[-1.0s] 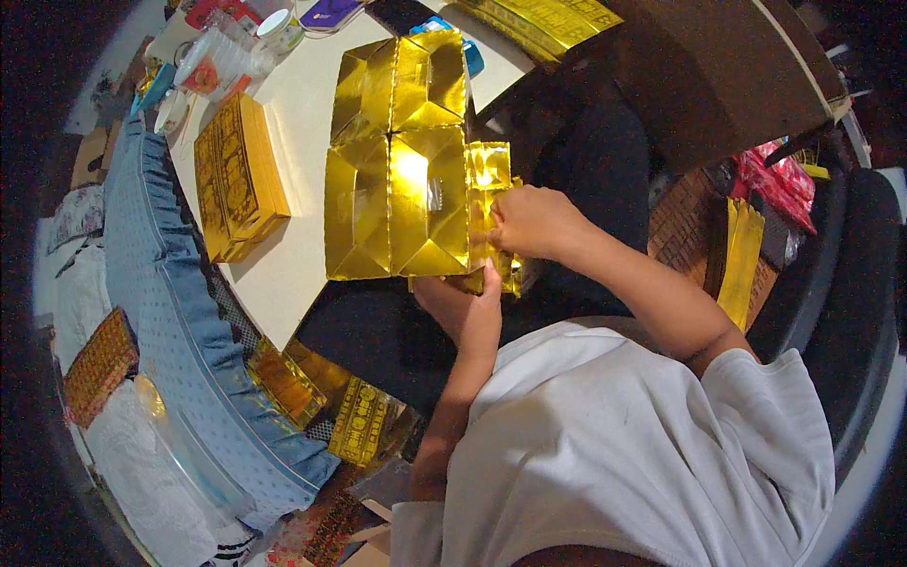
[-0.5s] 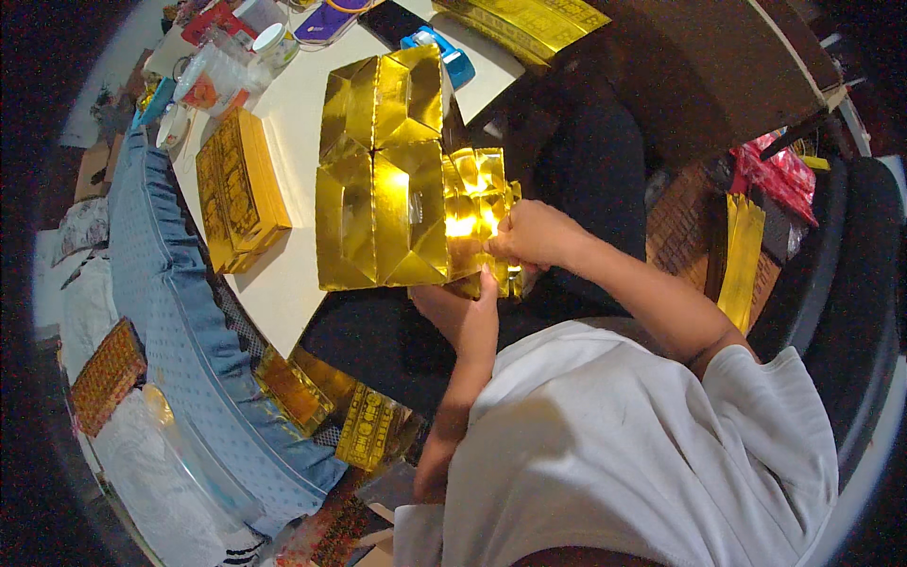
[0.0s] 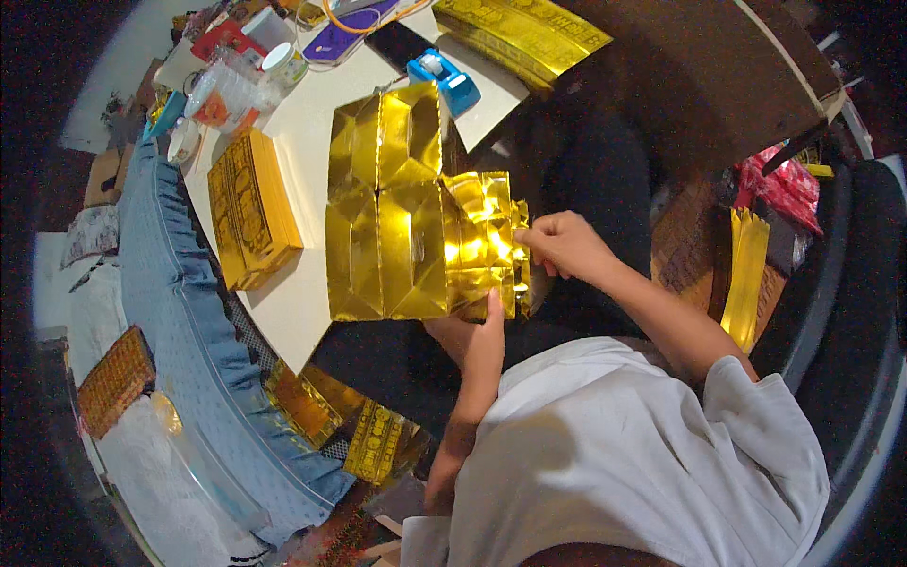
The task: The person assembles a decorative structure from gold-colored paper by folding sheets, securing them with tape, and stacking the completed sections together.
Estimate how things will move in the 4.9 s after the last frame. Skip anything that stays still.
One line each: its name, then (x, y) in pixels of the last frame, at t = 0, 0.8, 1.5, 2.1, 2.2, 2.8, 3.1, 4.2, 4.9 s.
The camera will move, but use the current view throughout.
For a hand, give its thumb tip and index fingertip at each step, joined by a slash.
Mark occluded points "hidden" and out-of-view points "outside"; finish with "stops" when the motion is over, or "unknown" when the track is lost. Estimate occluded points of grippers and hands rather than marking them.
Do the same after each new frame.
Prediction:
tiered gold paper tower: (422, 234) (425, 234) (478, 211) (488, 189) (493, 190) (489, 181) (487, 189) (594, 356) (111, 230)
left hand: (490, 296)/(425, 288) (431, 309)/(396, 296) (515, 322)/(421, 304) (503, 321)/(393, 256) (494, 323)/(387, 252) (442, 321)/(325, 204) (431, 317)/(304, 199) unknown
right hand: (519, 228)/(537, 252) (471, 103)/(477, 85) (532, 233)/(520, 182) (560, 237)/(568, 192) (563, 241)/(573, 198) (569, 224)/(588, 183) (573, 212)/(595, 169) unknown

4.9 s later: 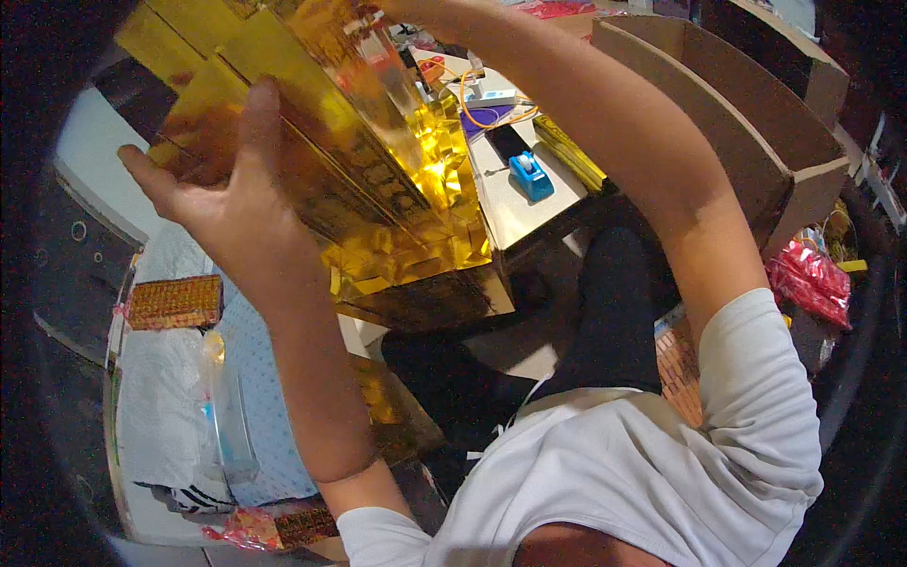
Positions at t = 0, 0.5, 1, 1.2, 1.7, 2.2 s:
tiered gold paper tower: (347, 163) (385, 106) (378, 76) (384, 83) (387, 77) (382, 84)
left hand: (266, 106)/(149, 145) (341, 59)/(229, 50) (331, 55)/(268, 40) (327, 48)/(284, 37) (315, 44)/(282, 33) (316, 47)/(278, 38)
right hand: outside outside (473, 93)/(450, 72) (480, 183)/(480, 113) (533, 144)/(538, 138) (527, 178)/(531, 190)

